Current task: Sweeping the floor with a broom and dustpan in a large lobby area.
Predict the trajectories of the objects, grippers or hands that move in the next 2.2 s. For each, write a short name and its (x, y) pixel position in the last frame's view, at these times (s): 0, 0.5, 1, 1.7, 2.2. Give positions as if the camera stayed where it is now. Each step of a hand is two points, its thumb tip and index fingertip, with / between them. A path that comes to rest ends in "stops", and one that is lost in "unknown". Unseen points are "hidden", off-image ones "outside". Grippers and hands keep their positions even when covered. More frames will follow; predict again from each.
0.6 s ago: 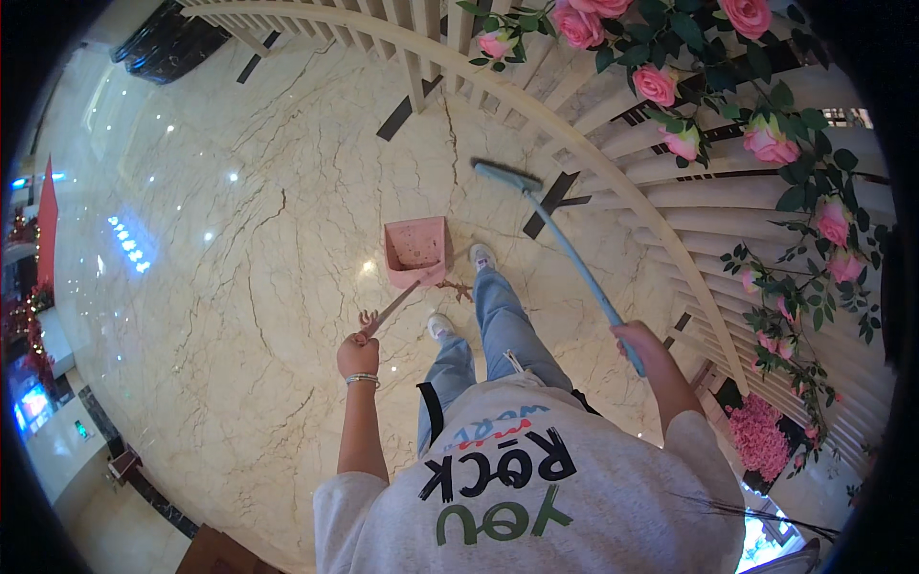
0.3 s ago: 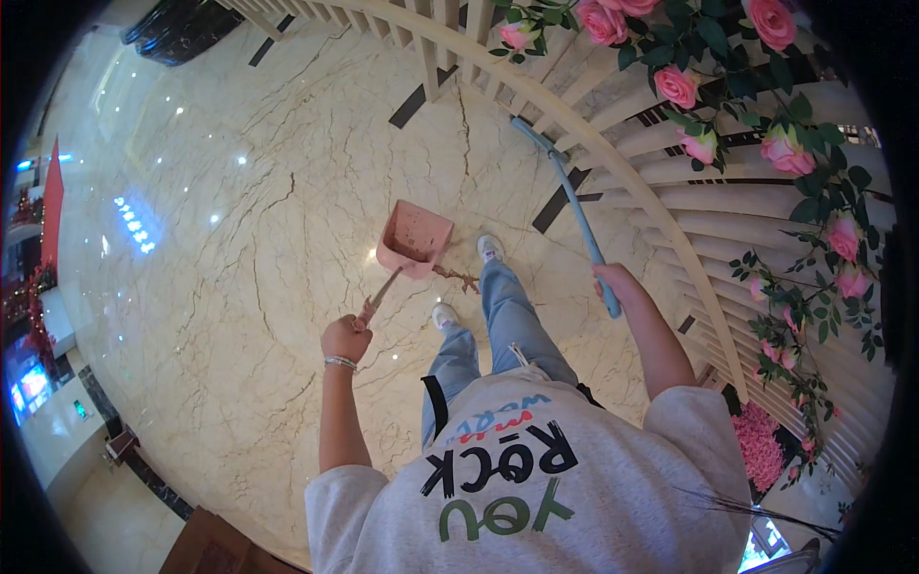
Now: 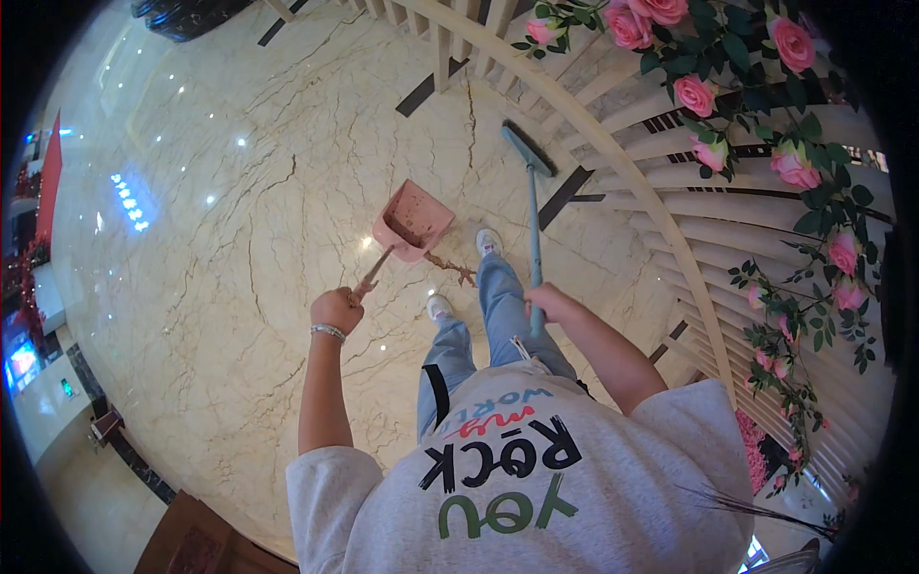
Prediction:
pink long-handled dustpan: (412, 224) (409, 230) (400, 229) (403, 232) (375, 258)
light blue broom: (534, 227) (431, 287) (514, 233) (501, 255) (440, 283)
left hand: (355, 303)/(349, 306) (341, 287)/(337, 291) (335, 293)/(330, 292) (339, 291)/(333, 288) (343, 307)/(340, 307)
right hand: (523, 296)/(524, 299) (458, 350)/(461, 357) (568, 290)/(569, 294) (497, 328)/(500, 333) (479, 323)/(485, 329)

